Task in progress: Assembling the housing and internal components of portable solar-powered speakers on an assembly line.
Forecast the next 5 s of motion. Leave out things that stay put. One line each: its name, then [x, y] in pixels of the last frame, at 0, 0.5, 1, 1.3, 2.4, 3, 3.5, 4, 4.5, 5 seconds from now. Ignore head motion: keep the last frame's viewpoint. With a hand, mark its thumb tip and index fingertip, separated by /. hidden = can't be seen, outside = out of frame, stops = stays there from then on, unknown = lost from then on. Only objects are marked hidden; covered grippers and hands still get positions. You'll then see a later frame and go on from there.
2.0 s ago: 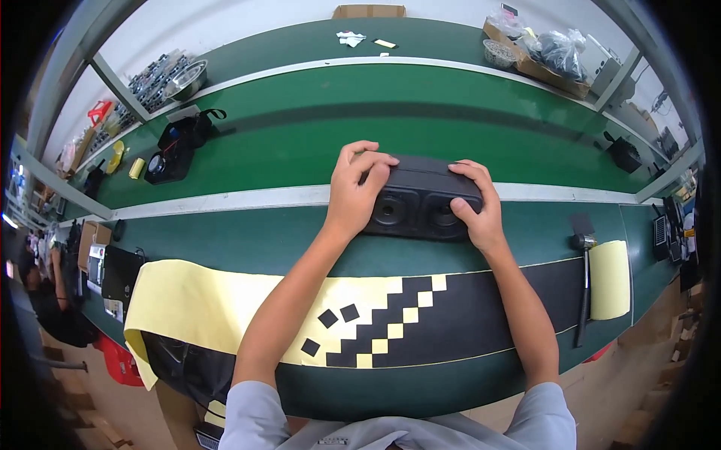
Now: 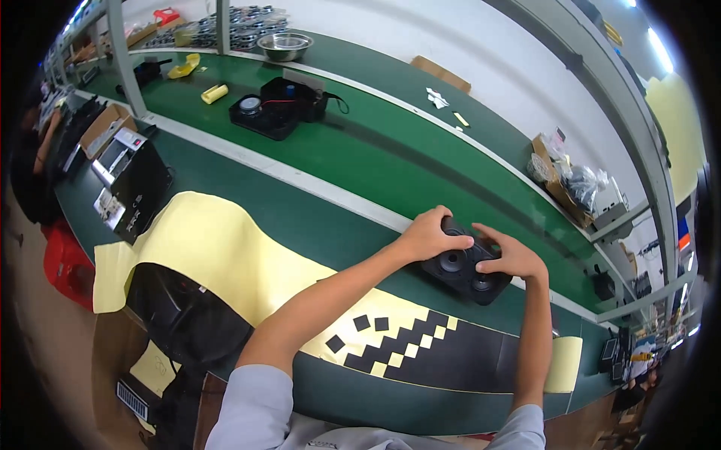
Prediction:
black portable solar speaker: [464, 265] [471, 181] [477, 195] [478, 196] [487, 203] stops
black portable solar speaker: [279, 108] [279, 108] [279, 108] [279, 108] [279, 108] [279, 108] [279, 108] [279, 108] [327, 134] [340, 141]
small black square foam pad: hidden hidden [329, 283] [329, 283] [385, 278] [335, 157] hidden hidden hidden hidden
left hand: [469, 243]/[450, 218] [438, 152]/[423, 120] [358, 87]/[356, 76] [350, 82]/[354, 76] [358, 76]/[362, 78] [222, 66]/[240, 62] [225, 61]/[254, 57] [215, 57]/[252, 50] [222, 59]/[246, 48] [226, 57]/[239, 45]
right hand: [477, 269]/[474, 230] [487, 209]/[495, 165] [477, 223]/[486, 191] [476, 220]/[481, 197] [363, 298]/[359, 291] [343, 154]/[345, 149] [302, 112]/[307, 114] [317, 109]/[322, 110] [319, 122]/[336, 107] [324, 135]/[345, 126]

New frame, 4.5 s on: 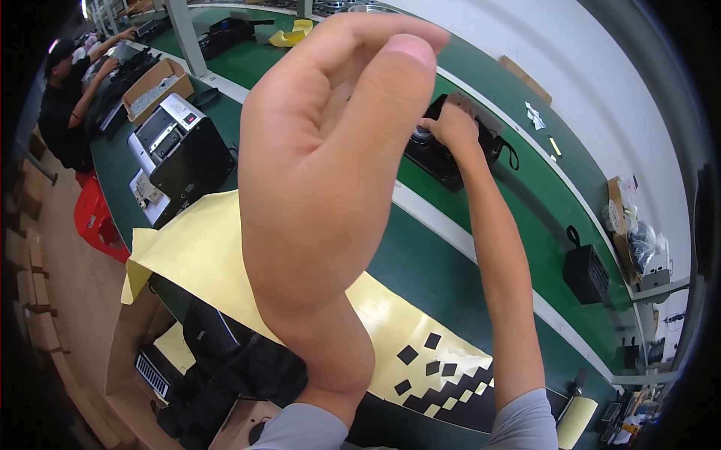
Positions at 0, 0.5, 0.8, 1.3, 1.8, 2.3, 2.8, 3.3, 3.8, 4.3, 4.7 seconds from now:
black portable solar speaker: [448, 148] [461, 159] [466, 165] [484, 182] [513, 292] [530, 300] [527, 301] [573, 328] [564, 331] [575, 343] [568, 340]
small black square foam pad: hidden hidden hidden [476, 185] [512, 334] [518, 327] [522, 321] [543, 320] [554, 323] [567, 344] [564, 344]
left hand: [410, 37]/[422, 24] [409, 34]/[405, 15] [419, 40]/[418, 22] [439, 46]/[442, 22] [588, 218]/[572, 198] [505, 359]/[519, 345] [509, 354]/[516, 348] [547, 295]/[551, 291] [493, 250]/[488, 233] [502, 256]/[519, 264] [507, 261]/[516, 276]
right hand: [425, 119]/[445, 106] [429, 135]/[450, 129] [453, 144]/[460, 131] [484, 174]/[484, 162] [506, 314]/[509, 310] [558, 315]/[554, 315] [542, 301]/[536, 314] [561, 283]/[544, 278] [571, 285]/[558, 279] [589, 300]/[573, 286] [587, 300]/[571, 285]

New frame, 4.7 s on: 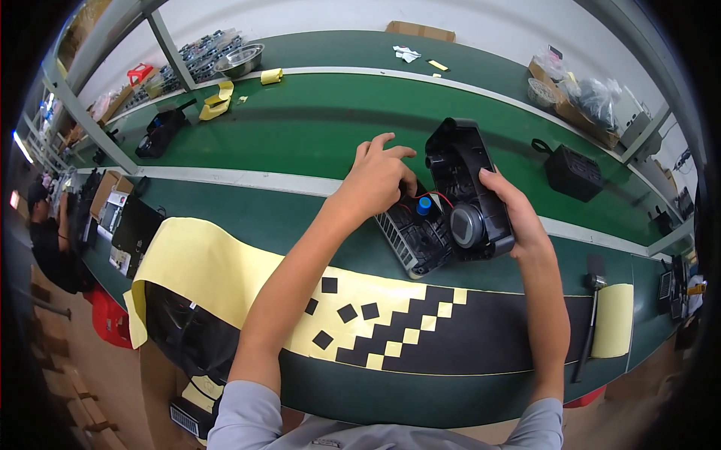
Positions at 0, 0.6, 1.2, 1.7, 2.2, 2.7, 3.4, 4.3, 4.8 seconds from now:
black portable solar speaker: [444, 214] [434, 216] [416, 217] [415, 218] [415, 218] [419, 216] [448, 216] [440, 228] [436, 231]
left hand: [386, 185]/[409, 194] [392, 188]/[415, 201] [367, 182]/[379, 176] [377, 199]/[381, 189] [382, 202]/[382, 189] [389, 202]/[389, 189] [404, 193]/[406, 186] [449, 170]/[443, 176] [421, 186]/[416, 179]
right hand: [482, 166]/[465, 166] [451, 175]/[456, 155] [414, 200]/[433, 158] [405, 214]/[423, 156] [401, 219]/[420, 158] [408, 222]/[419, 160] [448, 241]/[445, 171] [451, 236]/[438, 207] [464, 202]/[471, 202]

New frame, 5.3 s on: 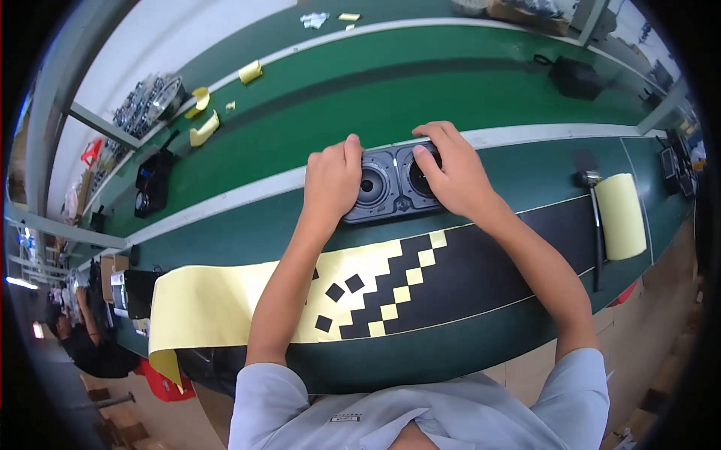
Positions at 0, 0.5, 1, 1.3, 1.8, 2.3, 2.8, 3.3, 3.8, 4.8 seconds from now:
black portable solar speaker: [394, 182] [402, 190] [402, 195] [417, 189] [423, 186] [408, 194] [390, 97] [395, 86] [409, 86] [435, 91]
left hand: [356, 138]/[358, 155] [356, 148]/[368, 162] [368, 165]/[377, 156] [396, 214]/[401, 180] [392, 185]/[400, 176] [391, 184]/[386, 152] [287, 112]/[270, 96] [96, 195]/[97, 177] [98, 191]/[104, 174] [117, 167]/[130, 155]
right hand: [417, 150]/[421, 130] [444, 145]/[429, 156] [448, 180]/[456, 149] [456, 228]/[459, 179] [455, 226]/[451, 192] [444, 219]/[437, 150] [434, 110]/[414, 59] [429, 107]/[420, 71] [434, 103]/[426, 74] [375, 280]/[327, 248]

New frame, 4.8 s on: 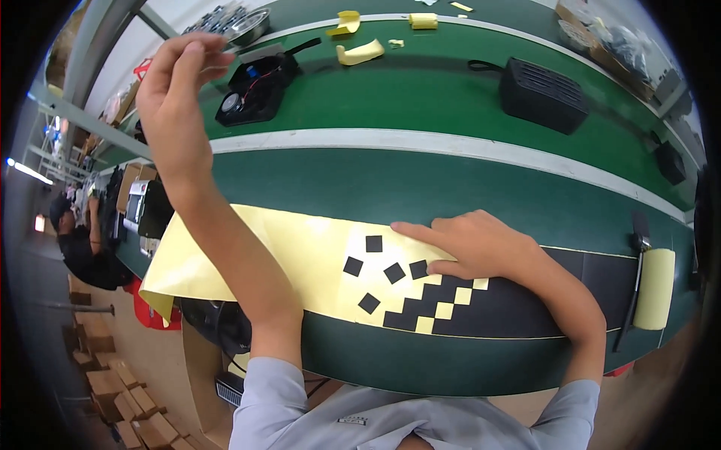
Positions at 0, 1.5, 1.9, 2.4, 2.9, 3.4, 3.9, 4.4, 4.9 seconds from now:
black portable solar speaker: [258, 88] [258, 88] [258, 88] [258, 88] [258, 88] [258, 88] [296, 94] [325, 92] [357, 116]
small black square foam pad: [419, 269] hidden hidden hidden [337, 98] hidden hidden hidden [397, 118]
left hand: [192, 45]/[214, 38] [186, 43]/[205, 34] [207, 45]/[225, 40] [179, 51]/[197, 51] [117, 113]/[134, 109] [137, 118]/[152, 116] [143, 111]/[159, 110] [146, 109]/[163, 111] [146, 82]/[168, 86]

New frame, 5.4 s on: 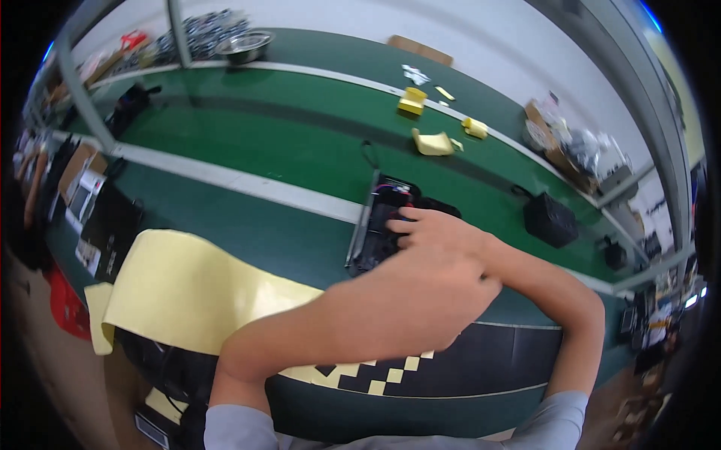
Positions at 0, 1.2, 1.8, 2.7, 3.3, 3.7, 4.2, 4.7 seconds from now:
black portable solar speaker: [392, 223] [423, 245] [445, 232] [447, 240] [440, 259] [425, 263] [408, 268] [398, 267]
small black square foam pad: hidden [419, 260] [443, 238] [457, 229] [460, 261] hidden hidden hidden
left hand: [452, 307]/[453, 293] [404, 293]/[404, 289] [449, 279]/[448, 272] [364, 248]/[370, 249] [401, 238]/[415, 220] [389, 229]/[402, 242] [376, 221]/[400, 233] [354, 198]/[366, 198]
right hand: [412, 260]/[403, 250] [449, 241]/[454, 262] [472, 209]/[438, 212] [488, 197]/[465, 196] [493, 211]/[467, 212] [473, 225]/[456, 215] [439, 250]/[449, 207] [403, 269]/[428, 213]

